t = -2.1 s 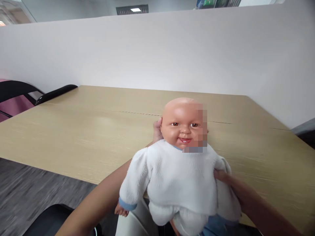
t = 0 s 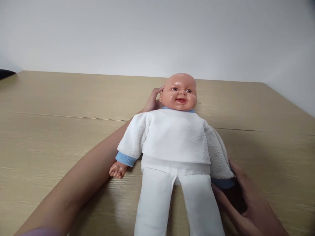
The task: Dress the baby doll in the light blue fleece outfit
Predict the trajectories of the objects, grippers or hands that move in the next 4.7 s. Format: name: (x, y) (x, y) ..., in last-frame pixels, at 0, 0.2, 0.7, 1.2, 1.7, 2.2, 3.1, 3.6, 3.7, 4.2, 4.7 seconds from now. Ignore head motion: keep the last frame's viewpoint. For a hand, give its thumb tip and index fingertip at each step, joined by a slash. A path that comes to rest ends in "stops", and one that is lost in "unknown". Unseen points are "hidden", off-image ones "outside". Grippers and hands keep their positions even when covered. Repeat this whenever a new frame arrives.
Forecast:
left hand: (161, 87)/(170, 87) (160, 87)/(169, 88) (162, 89)/(170, 92) (163, 86)/(172, 88) (168, 85)/(179, 88) (168, 87)/(180, 90) (170, 88)/(180, 93) (170, 89)/(179, 92) (169, 87)/(179, 92) (169, 87)/(180, 93) (168, 85)/(180, 91)

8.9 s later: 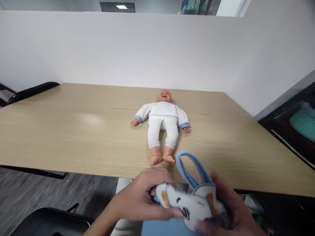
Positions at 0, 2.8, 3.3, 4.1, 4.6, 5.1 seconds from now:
light blue fleece overalls: (185, 206) (178, 118) (170, 118) (168, 125) (163, 146) (162, 147)
left hand: (183, 226)/(174, 196) (158, 112)/(161, 111) (154, 114)/(160, 115) (136, 137)/(153, 127) (156, 143)/(156, 139) (153, 145)/(153, 144)

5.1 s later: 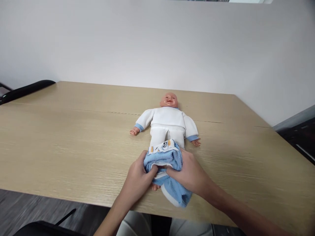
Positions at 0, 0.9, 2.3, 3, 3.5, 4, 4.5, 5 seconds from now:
light blue fleece overalls: (166, 167) (165, 182) (169, 164) (169, 161) (171, 164) (174, 164) (173, 165) (176, 164)
left hand: (155, 165)/(155, 163) (153, 184)/(154, 182) (151, 159)/(151, 154) (146, 134)/(145, 143) (160, 138)/(160, 126) (184, 151)/(179, 146) (174, 162)/(180, 157) (172, 164)/(175, 157)
right hand: (170, 167)/(165, 156) (167, 177)/(165, 172) (179, 155)/(179, 150) (191, 160)/(179, 150) (190, 156)/(175, 145) (189, 169)/(177, 161) (188, 161)/(176, 150) (190, 151)/(179, 147)

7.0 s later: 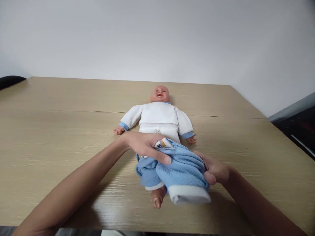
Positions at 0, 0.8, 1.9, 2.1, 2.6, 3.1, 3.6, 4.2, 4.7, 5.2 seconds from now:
light blue fleece overalls: (175, 170) (170, 163) (181, 191) (181, 192) (181, 192) (180, 192) (179, 190) (177, 166) (171, 167) (167, 155)
left hand: (164, 172)/(170, 167) (172, 165)/(174, 162) (172, 184)/(174, 168) (170, 185)/(175, 168) (171, 184)/(175, 166) (173, 186)/(175, 166) (174, 186)/(180, 160) (175, 178)/(177, 156) (158, 179)/(157, 154) (149, 142)/(148, 143)

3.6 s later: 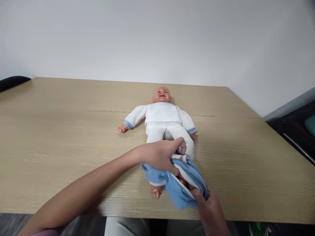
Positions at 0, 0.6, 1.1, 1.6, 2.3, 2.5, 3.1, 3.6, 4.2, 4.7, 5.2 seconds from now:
light blue fleece overalls: (181, 181) (179, 160) (174, 161) (170, 150) (168, 153) (168, 152) (164, 150) (163, 145) (160, 148) (159, 147) (157, 146)
left hand: (177, 176)/(182, 154) (178, 168)/(180, 149) (162, 170)/(161, 148) (153, 138)/(152, 139) (149, 137)/(153, 131) (148, 132)/(150, 131) (146, 124)/(145, 128) (150, 119)/(148, 123) (146, 125)/(145, 126) (142, 122)/(144, 124) (144, 121)/(145, 125)
right hand: (189, 183)/(184, 176) (192, 166)/(192, 158) (193, 169)/(190, 158) (186, 135)/(183, 135) (182, 137)/(180, 137) (182, 135)/(181, 137) (179, 132)/(180, 134) (175, 122)/(176, 126) (178, 128)/(173, 127) (180, 122)/(174, 122) (178, 122)/(179, 128)

